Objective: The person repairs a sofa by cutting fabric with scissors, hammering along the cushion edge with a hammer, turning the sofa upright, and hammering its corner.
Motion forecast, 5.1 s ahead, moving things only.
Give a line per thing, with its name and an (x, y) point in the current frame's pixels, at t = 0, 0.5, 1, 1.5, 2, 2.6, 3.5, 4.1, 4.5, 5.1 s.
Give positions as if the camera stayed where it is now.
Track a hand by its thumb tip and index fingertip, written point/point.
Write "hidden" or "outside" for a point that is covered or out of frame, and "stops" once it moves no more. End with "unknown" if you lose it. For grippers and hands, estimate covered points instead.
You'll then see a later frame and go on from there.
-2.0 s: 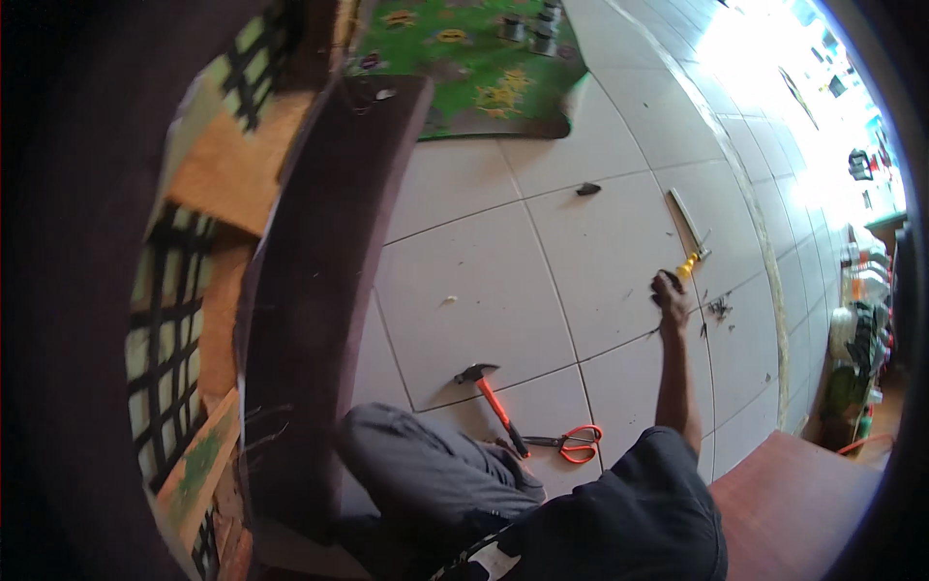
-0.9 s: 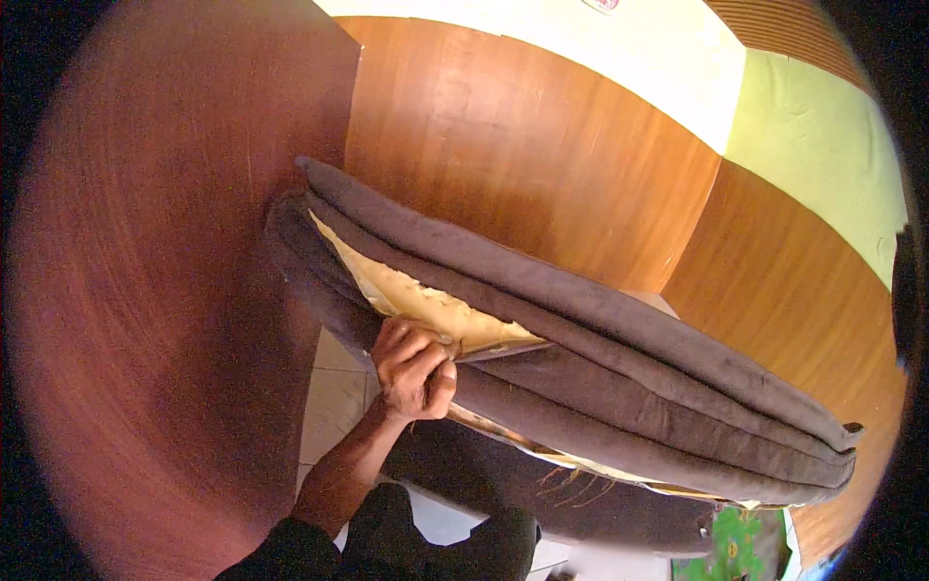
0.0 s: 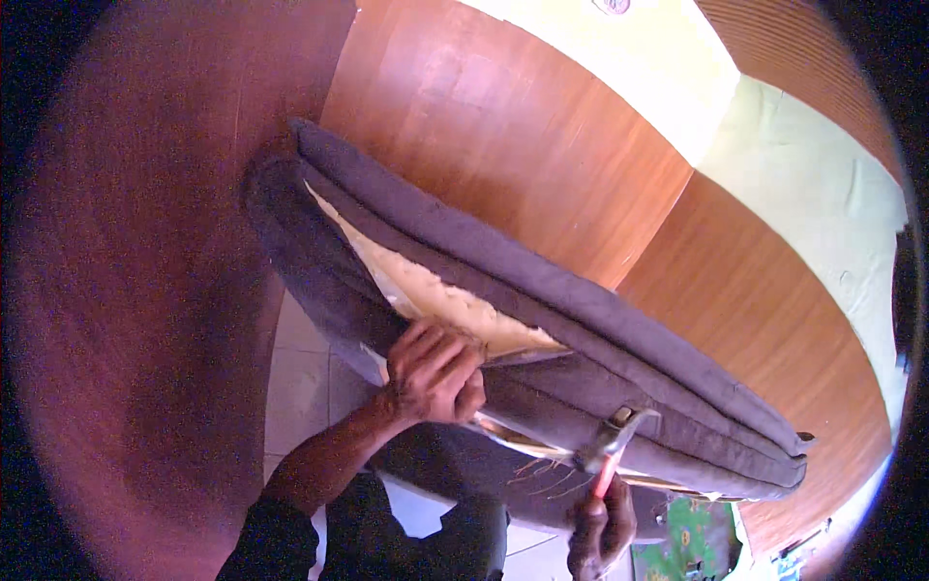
claw hammer with orange handle: (611, 456) (498, 366) (516, 377) (523, 369) (525, 380) (530, 387) (524, 393) stops
dark brown padded sofa cover: (515, 385) (500, 378) (506, 383) (503, 378) (493, 368) (493, 368) (502, 376) (497, 374) stops
left hand: (472, 374)/(473, 357) (475, 380)/(468, 364) (470, 381)/(468, 363) (466, 374)/(468, 355) outside (464, 557)/(511, 544) (480, 337)/(483, 328) (477, 344)/(479, 337) (481, 344)/(483, 338) (484, 348)/(485, 343)
right hand: (594, 496)/(605, 463) (541, 448)/(544, 392) (556, 447)/(566, 389) (532, 436)/(552, 387) (518, 458)/(549, 406) (508, 458)/(542, 407) stops

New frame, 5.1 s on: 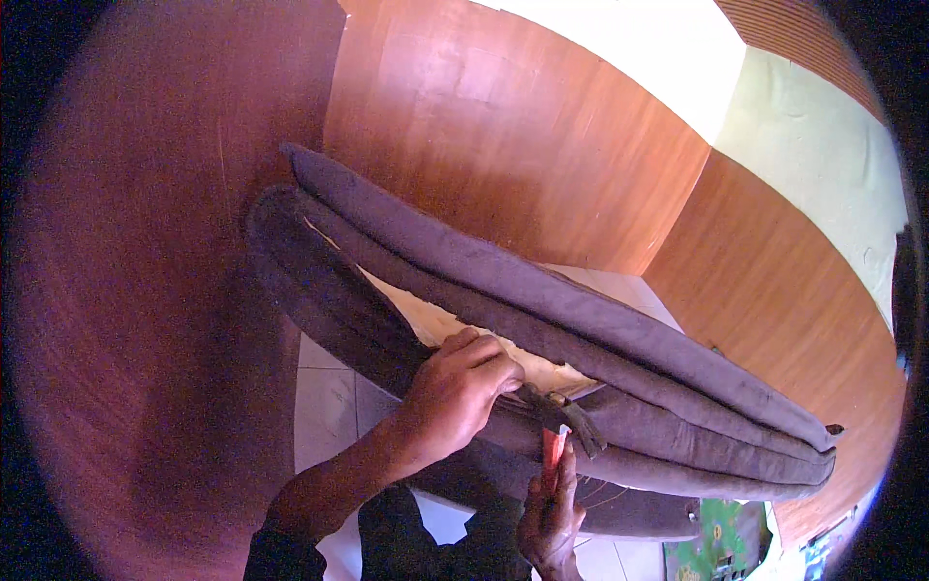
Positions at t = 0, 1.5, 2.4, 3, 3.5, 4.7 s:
claw hammer with orange handle: (555, 440) (593, 426) (553, 412) (548, 411) (606, 532) outside
dark brown padded sofa cover: (523, 401) (524, 401) (527, 399) (526, 401) (529, 384) (603, 354)
left hand: (512, 382)/(513, 378) (497, 403)/(499, 386) (495, 401)/(492, 386) (494, 404)/(489, 388) (501, 380)/(495, 362) (429, 254)/(425, 224)
right hand: (537, 485)/(573, 444) (603, 479)/(613, 436) (576, 469)/(577, 420) (571, 470)/(574, 421) (585, 536)/(595, 526) outside

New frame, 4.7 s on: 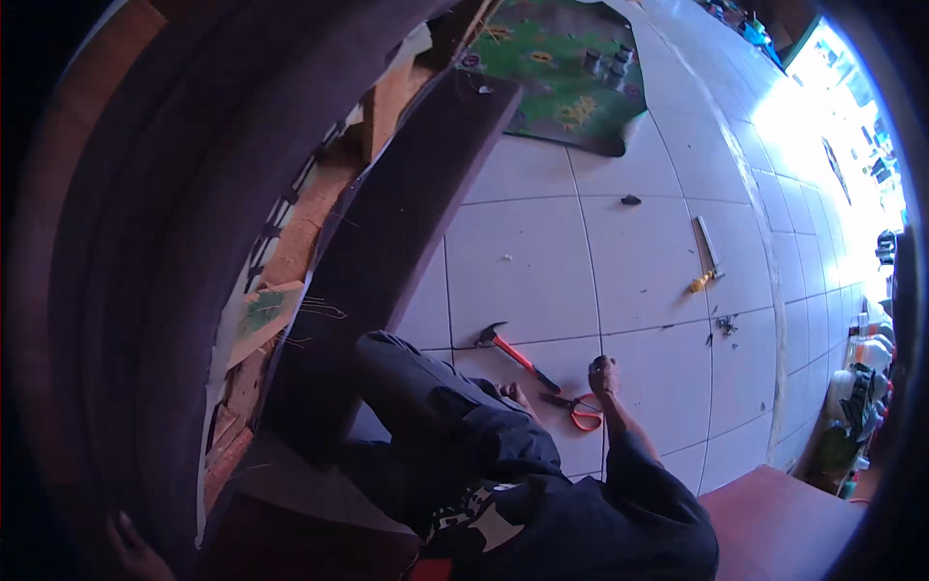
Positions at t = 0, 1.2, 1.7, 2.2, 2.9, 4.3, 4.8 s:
scissors with orange handles: (575, 408) (78, 448) (78, 418) (71, 418) (72, 417) (86, 482) (75, 456)
dark brown padded sofa cover: (174, 247) (195, 332) (196, 337) (207, 346) (221, 352) (207, 370) (203, 363)
left hand: (116, 517)/(104, 512) (111, 467)/(103, 476) (117, 479)/(107, 482) (137, 500)/(117, 492) (127, 486)/(127, 495) (138, 522)/(130, 521) (132, 508)/(134, 514)
right hand: (585, 370)/(590, 362) (104, 451)/(86, 455) (110, 429)/(93, 425) (98, 423)/(92, 426) (110, 433)/(100, 427) (111, 482)/(92, 470) (119, 473)/(103, 459)

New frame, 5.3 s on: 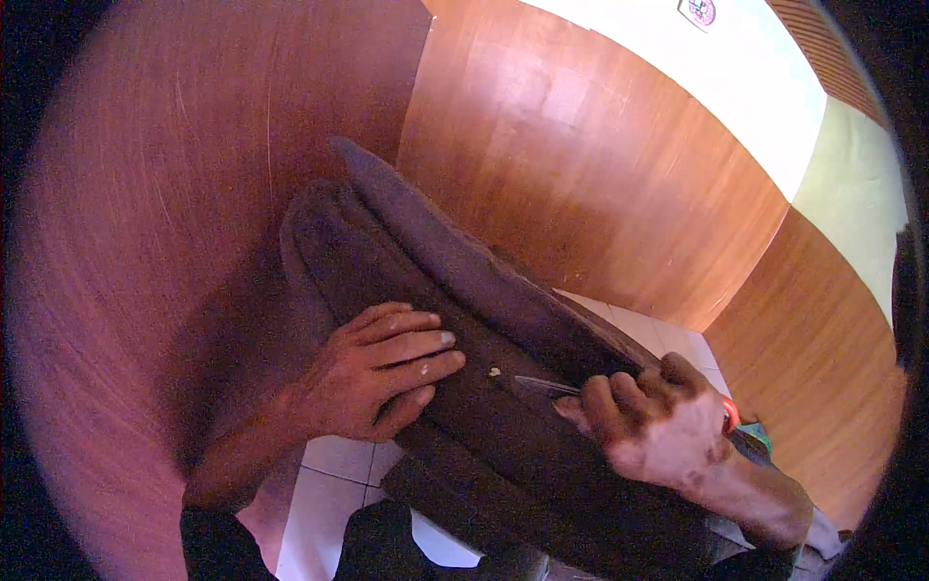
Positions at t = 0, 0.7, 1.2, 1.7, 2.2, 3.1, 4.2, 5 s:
scissors with orange handles: (624, 399) (595, 381) (604, 389) (640, 403) (667, 337) (584, 320) (499, 298) (502, 284)
dark brown padded sofa cover: (515, 407) (492, 389) (507, 391) (505, 399) (470, 361) (451, 355) (421, 325) (428, 326)
left hand: (425, 387)/(453, 360) (453, 377)/(466, 348) (481, 373)/(470, 364) (453, 363)/(449, 352) (413, 324)/(415, 297) (421, 285)/(416, 293) (372, 278)/(384, 258) (388, 277)/(394, 273)
right hand: (574, 408)/(620, 418) (536, 382)/(568, 371) (535, 402)/(566, 389) (589, 419)/(623, 410) (603, 334)/(656, 339) (516, 357)/(536, 341) (440, 291)/(471, 282) (437, 298)/(461, 296)

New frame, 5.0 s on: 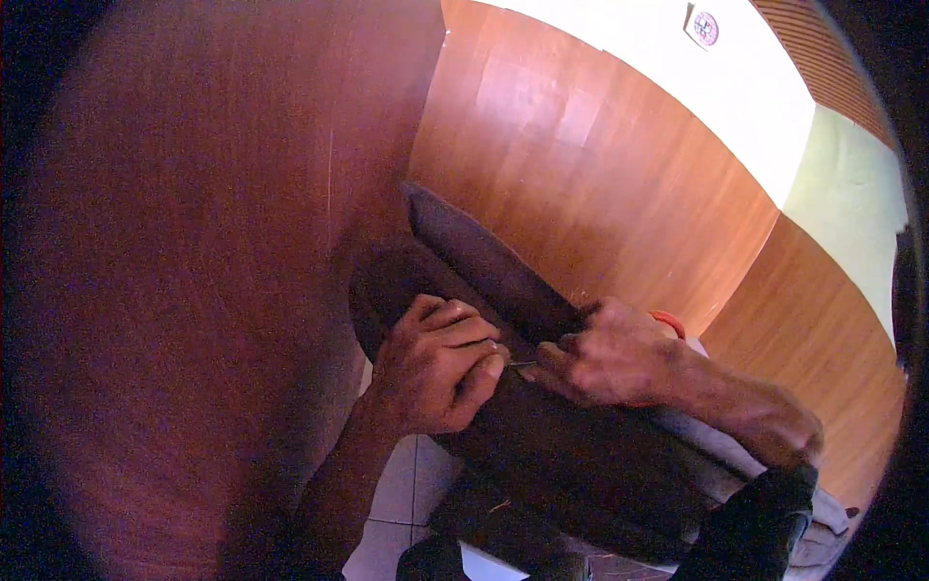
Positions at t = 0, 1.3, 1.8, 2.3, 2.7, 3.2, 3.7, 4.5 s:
scissors with orange handles: (602, 356) (676, 390) (593, 312) (555, 307) (548, 334) (541, 323) (531, 344) (547, 348)
dark brown padded sofa cover: (552, 414) (549, 409) (551, 377) (521, 375) (509, 393) (497, 364) stops
left hand: (499, 366)/(498, 356) (528, 358)/(504, 357) (424, 242)/(427, 231) (426, 256)/(425, 243) (407, 304)/(413, 292) (420, 311)/(421, 293) (426, 311)/(423, 299) (441, 290)/(432, 289)
right hand: (540, 376)/(554, 366) (645, 429)/(643, 417) (529, 300)/(559, 285) (498, 282)/(525, 288) (508, 306)/(529, 316) (505, 330)/(531, 326) (500, 350)/(509, 336) (517, 366)/(514, 333)

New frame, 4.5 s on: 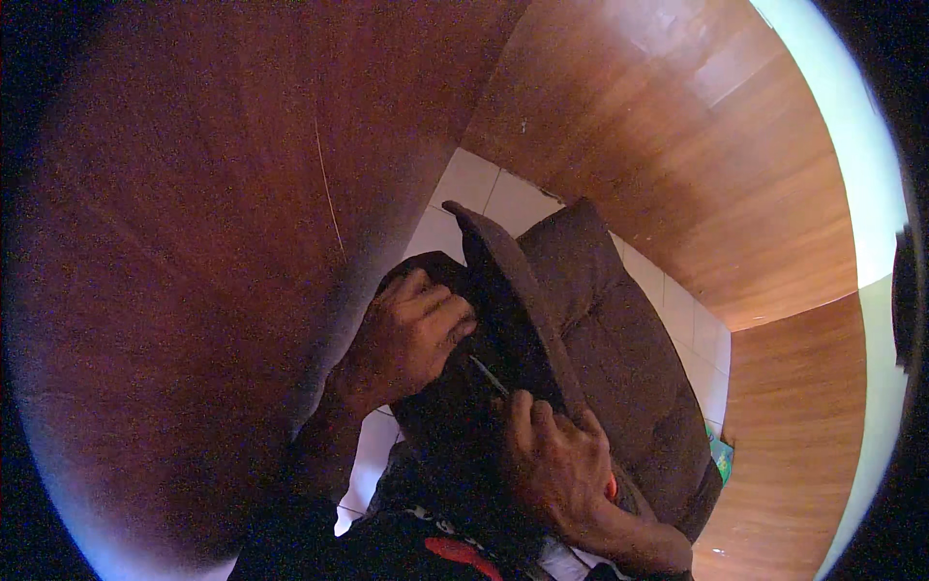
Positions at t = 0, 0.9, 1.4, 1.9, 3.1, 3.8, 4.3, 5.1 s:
scissors with orange handles: (540, 431) (545, 422) (568, 445) (540, 465) (490, 428) (507, 408) (520, 416) (509, 402)
dark brown padded sofa cover: (486, 428) (485, 424) (478, 441) (481, 451) (447, 366) (439, 366) (447, 373) (434, 373)
left hand: (469, 325)/(460, 319) (448, 376)/(449, 358) (461, 390)/(433, 384) (481, 379)/(455, 378) (393, 334)/(381, 294) (397, 314)/(391, 281) (397, 356)/(404, 320) (401, 376)/(408, 342)
right hand: (507, 433)/(520, 401) (523, 423)/(506, 388) (534, 451)/(529, 410) (498, 470)/(534, 448) (446, 414)/(469, 396) (463, 369)/(469, 356) (462, 390)/(463, 391) (452, 358)/(468, 377)

